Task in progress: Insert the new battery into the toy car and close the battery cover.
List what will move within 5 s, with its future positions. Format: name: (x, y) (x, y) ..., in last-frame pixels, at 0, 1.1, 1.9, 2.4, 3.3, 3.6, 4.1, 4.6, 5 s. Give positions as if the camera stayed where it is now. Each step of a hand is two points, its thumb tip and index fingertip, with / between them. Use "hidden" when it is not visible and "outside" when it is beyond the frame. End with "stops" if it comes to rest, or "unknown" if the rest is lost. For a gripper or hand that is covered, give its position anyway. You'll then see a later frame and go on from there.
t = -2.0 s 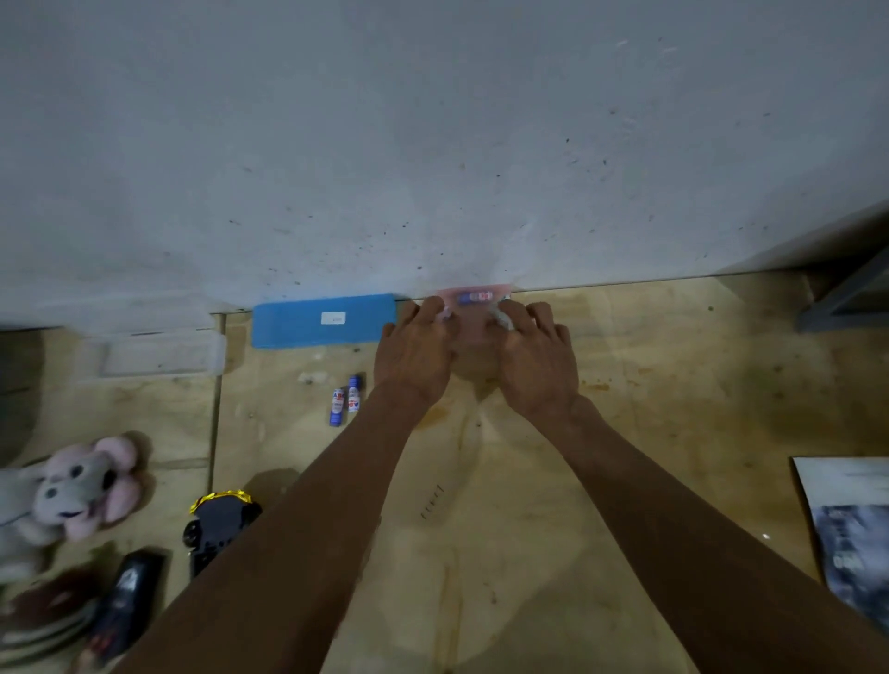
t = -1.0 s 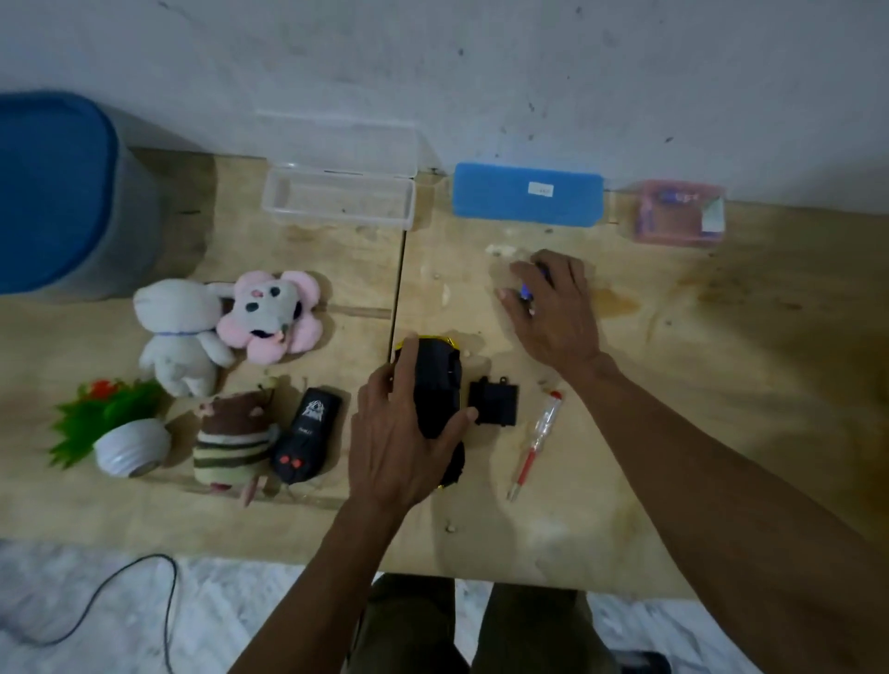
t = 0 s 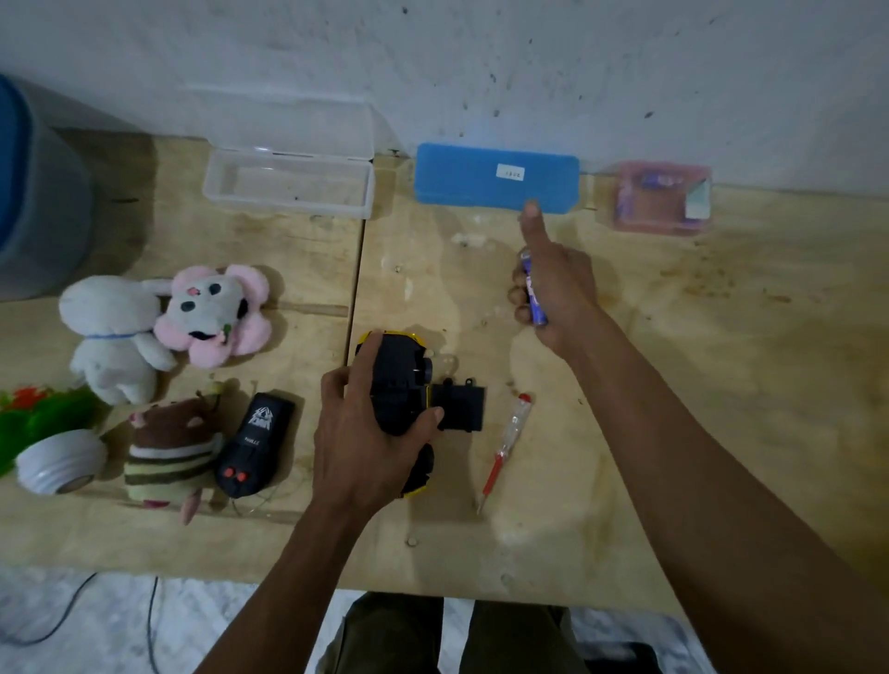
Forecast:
gold toy car with black underside: (396, 407) (343, 444) (267, 485) (255, 506) (247, 556) (262, 530) (245, 552) (258, 586) (246, 604)
blue and white AA battery: (536, 308) (409, 392) (330, 424) (334, 407) (282, 450) (281, 458) (266, 473) (251, 484) (238, 493)
blue and white AA battery: (526, 261) (482, 369) (445, 401) (503, 415) (509, 441) (446, 424) (351, 401) (184, 530) (223, 540)
left hand: (435, 411)/(371, 329) (447, 452)/(333, 263) (367, 505)/(271, 306) (352, 570)/(257, 313) (339, 626)/(258, 343) (335, 603)/(271, 348) (314, 648)/(275, 356) (322, 642)/(288, 367) (303, 653)/(272, 387)
right hand: (533, 198)/(523, 261) (421, 343)/(422, 385) (355, 400)/(420, 433) (387, 380)/(465, 450) (337, 435)/(473, 471) (326, 400)/(415, 429) (375, 381)/(348, 374) (241, 495)/(213, 450) (269, 511)/(263, 491)

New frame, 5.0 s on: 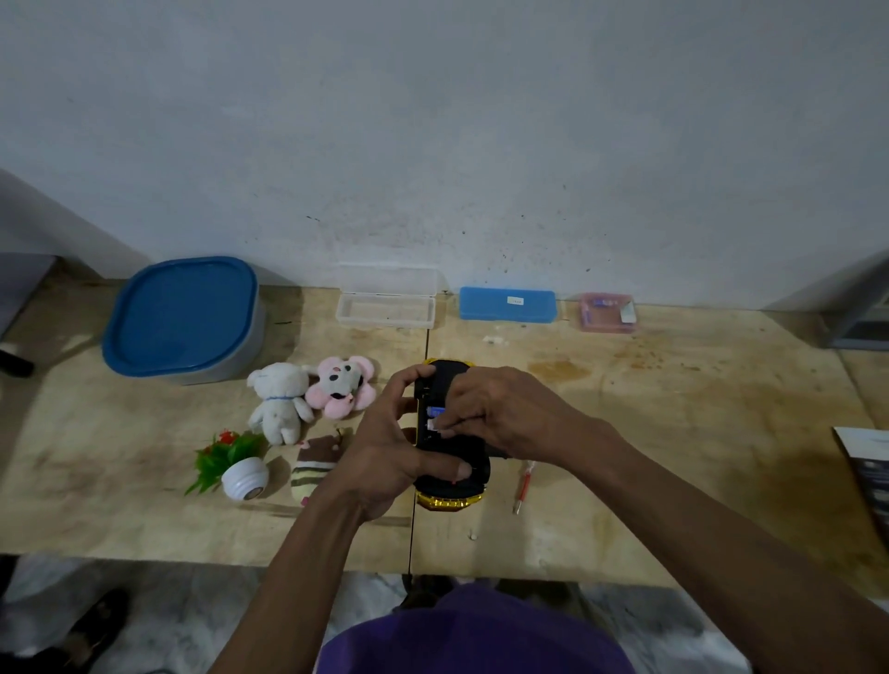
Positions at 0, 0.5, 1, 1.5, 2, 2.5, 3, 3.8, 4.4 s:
gold toy car with black underside: (451, 439) (434, 443) (434, 441) (436, 430) (432, 423) (433, 429) (428, 418) (423, 417) (428, 424)
blue and white AA battery: (436, 411) (433, 422) (431, 419) (432, 408) (428, 403) (428, 409) (425, 398) (420, 398) (425, 406)
blue and white AA battery: (436, 424) (433, 436) (432, 431) (428, 421) (424, 414) (428, 421) (424, 410) (420, 411) (421, 420)
blue and white AA battery: hidden (523, 427) (491, 408) (450, 424) (435, 421) (441, 392) (446, 416) (420, 425) (425, 434)
left hand: (462, 482)/(445, 373) (449, 492)/(429, 386) (451, 486)/(425, 380) (454, 478)/(422, 372) (450, 472)/(419, 364) (447, 482)/(422, 368) (447, 466)/(415, 361) (443, 468)/(410, 362) (442, 471)/(416, 371)
right hand: (443, 424)/(434, 424) (515, 402)/(496, 400) (485, 387)/(488, 376) (454, 415)/(471, 415) (430, 423)/(438, 399) (438, 394)/(438, 387) (452, 415)/(457, 404) (426, 415)/(447, 420) (435, 414)/(465, 428)

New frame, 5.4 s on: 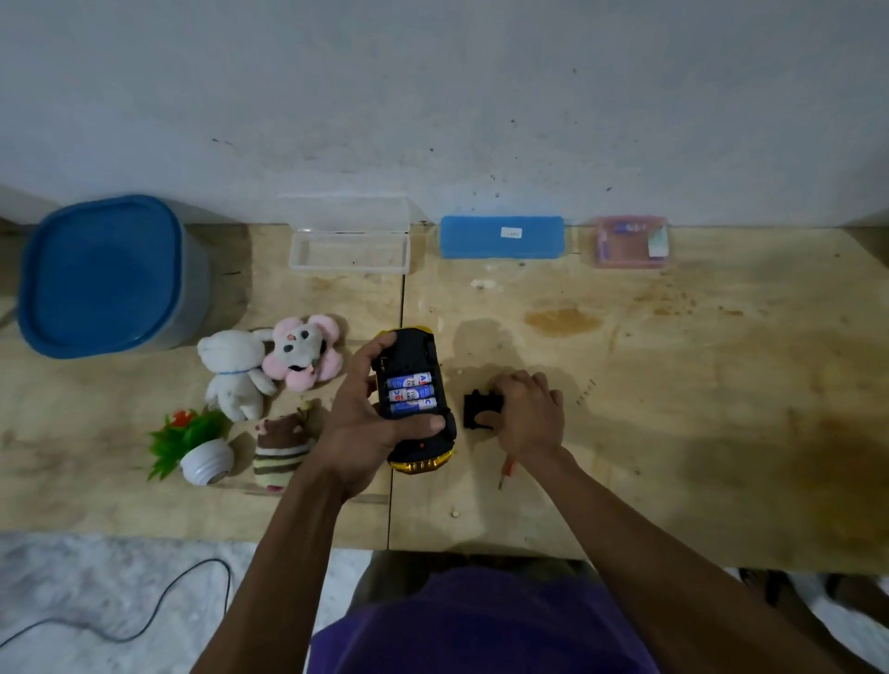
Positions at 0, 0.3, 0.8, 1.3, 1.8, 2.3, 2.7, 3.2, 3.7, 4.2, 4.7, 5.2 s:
gold toy car with black underside: (414, 399) (410, 403) (345, 451) (338, 468) (335, 460) (327, 458) (370, 445) (413, 444) (394, 434) (331, 471) (331, 482) (307, 495)
blue and white AA battery: (408, 381) (406, 383) (342, 428) hidden hidden hidden hidden hidden hidden hidden hidden hidden
blue and white AA battery: (411, 393) (407, 397) (343, 445) hidden hidden hidden hidden hidden hidden hidden hidden hidden
blue and white AA battery: (413, 406) (410, 410) (344, 461) hidden hidden hidden hidden hidden hidden hidden hidden hidden
black battery cover: (482, 410) (480, 407) (374, 396) (335, 451) (335, 449) (332, 440) (370, 436) (411, 436) (393, 426) (330, 460) (328, 470) (304, 482)
red and clear screwdriver: (507, 467) (507, 467) (507, 467) (507, 467) (507, 467) (507, 467) (507, 467) (518, 442) (493, 359) (320, 491) (296, 521) (231, 526)
left hand: (438, 432)/(403, 341) (434, 439)/(402, 342) (371, 506)/(338, 369) (360, 546)/(335, 379) (357, 538)/(330, 373) (346, 537)/(324, 365) (394, 464)/(360, 364) (420, 445)/(401, 377) (406, 436)/(378, 350) (345, 480)/(313, 370) (346, 487)/(311, 386) (322, 503)/(289, 396)
right hand: (480, 411)/(493, 388) (485, 399)/(494, 394) (390, 385)/(398, 370) (351, 430)/(355, 417) (347, 421)/(353, 400) (344, 428)/(360, 392) (491, 377)/(485, 365) (523, 422)/(531, 424) (505, 326)/(529, 296) (374, 414)/(423, 341) (362, 435)/(408, 365) (322, 431)/(325, 357)

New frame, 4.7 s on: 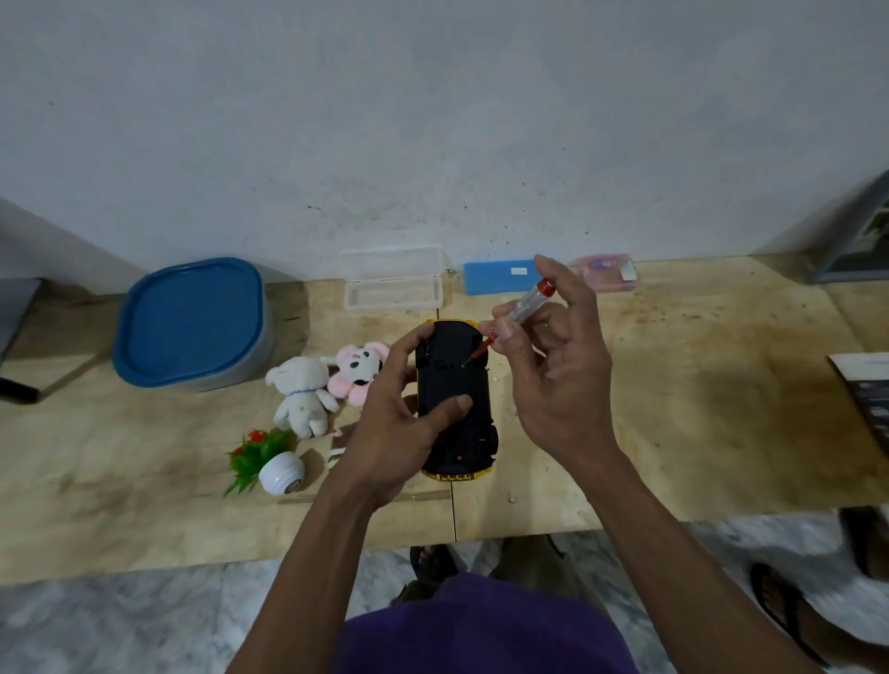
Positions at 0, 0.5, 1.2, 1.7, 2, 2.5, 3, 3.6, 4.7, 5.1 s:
gold toy car with black underside: (456, 400) (440, 409) (442, 407) (446, 413) (441, 413) (443, 414) (460, 417) (480, 409) (491, 404) (493, 407)
red and clear screwdriver: (511, 318) (478, 321) (475, 317) (467, 318) (469, 318) (469, 317) (493, 323) (620, 334) (641, 341) (625, 347)
left hand: (468, 402)/(438, 329) (453, 412)/(424, 336) (455, 409)/(425, 335) (458, 415)/(427, 341) (454, 414)/(422, 342) (454, 415)/(422, 344) (468, 414)/(438, 348) (481, 396)/(460, 355) (509, 404)/(489, 375) (508, 398)/(482, 381)
right hand: (507, 317)/(541, 258) (482, 317)/(500, 252) (472, 304)/(483, 250) (455, 308)/(466, 251) (457, 308)/(469, 249) (463, 308)/(477, 238) (481, 313)/(500, 252) (614, 321)/(636, 283) (629, 330)/(637, 293) (614, 334)/(620, 298)

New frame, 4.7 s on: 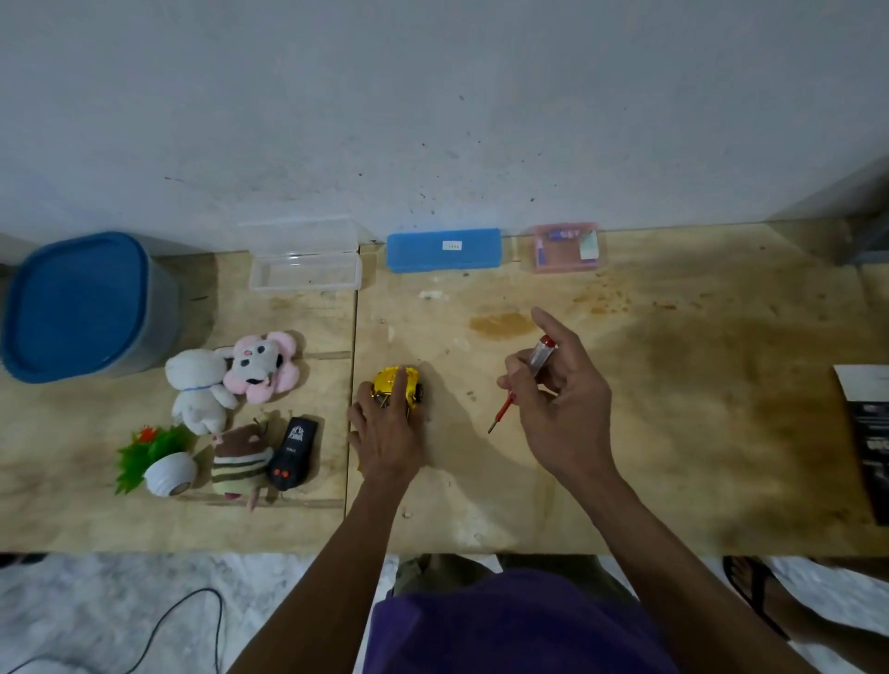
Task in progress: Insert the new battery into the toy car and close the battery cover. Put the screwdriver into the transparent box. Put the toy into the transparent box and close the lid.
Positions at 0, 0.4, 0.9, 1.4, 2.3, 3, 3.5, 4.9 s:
gold toy car with black underside: (397, 406) (400, 410) (392, 426) stops
red and clear screwdriver: (524, 379) (510, 381) (440, 356) (286, 263) (289, 265) hidden hidden hidden
left hand: (418, 407)/(402, 371) (416, 402)/(395, 377) (386, 391)/(378, 372) (251, 282)/(238, 264) (276, 282)/(236, 243) (275, 282)/(268, 264) (274, 276)/(272, 268) (27, 339)/(17, 335)
right hand: (519, 359)/(538, 309) (505, 360)/(520, 311) (433, 333)/(452, 321) (293, 276)/(290, 263) (320, 248)/(310, 218) (320, 265)/(329, 257) (318, 265)/(328, 257) (102, 317)/(124, 293)

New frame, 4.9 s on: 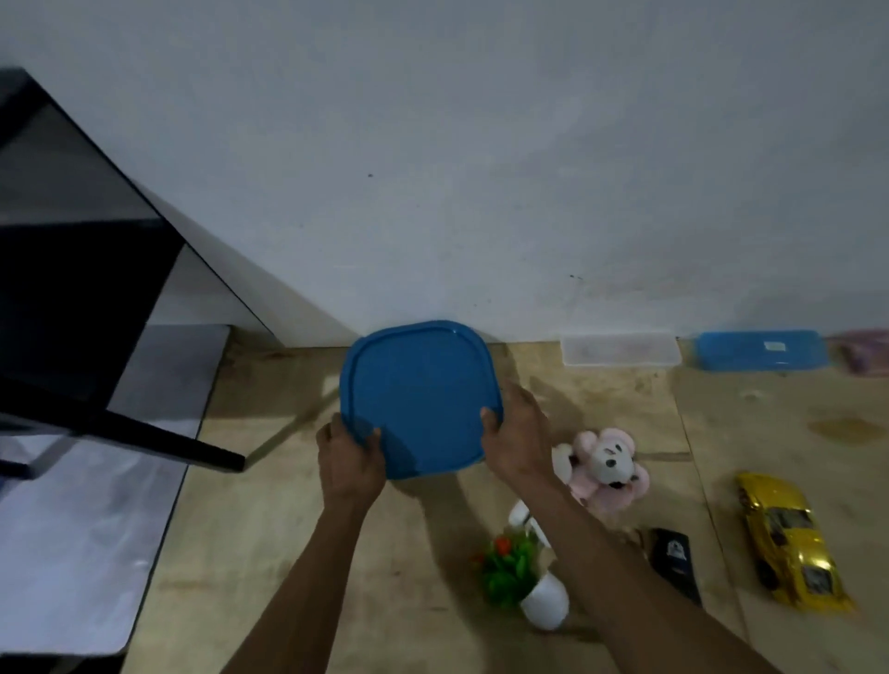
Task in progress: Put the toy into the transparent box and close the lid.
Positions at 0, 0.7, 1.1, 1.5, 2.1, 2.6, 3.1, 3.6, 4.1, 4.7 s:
blue rounded square container lid: (421, 397) (421, 394) (421, 394) (421, 391) (419, 390) (416, 389) (377, 506) (370, 608) (368, 591) (363, 594)
left hand: (375, 428)/(348, 421) (387, 402)/(351, 382) (389, 404)/(350, 385) (392, 402)/(355, 387) (383, 407)/(349, 381) (385, 407)/(347, 378) (362, 533)/(285, 483) (356, 642)/(289, 587) (347, 626)/(286, 573) (495, 586)/(438, 538)
right hand: (488, 408)/(494, 383) (470, 398)/(495, 383) (460, 396)/(494, 389) (455, 389)/(495, 388) (457, 392)/(495, 388) (453, 397)/(492, 386) (417, 530)/(476, 470) (409, 648)/(440, 585) (410, 623)/(455, 564) (624, 588)/(663, 571)

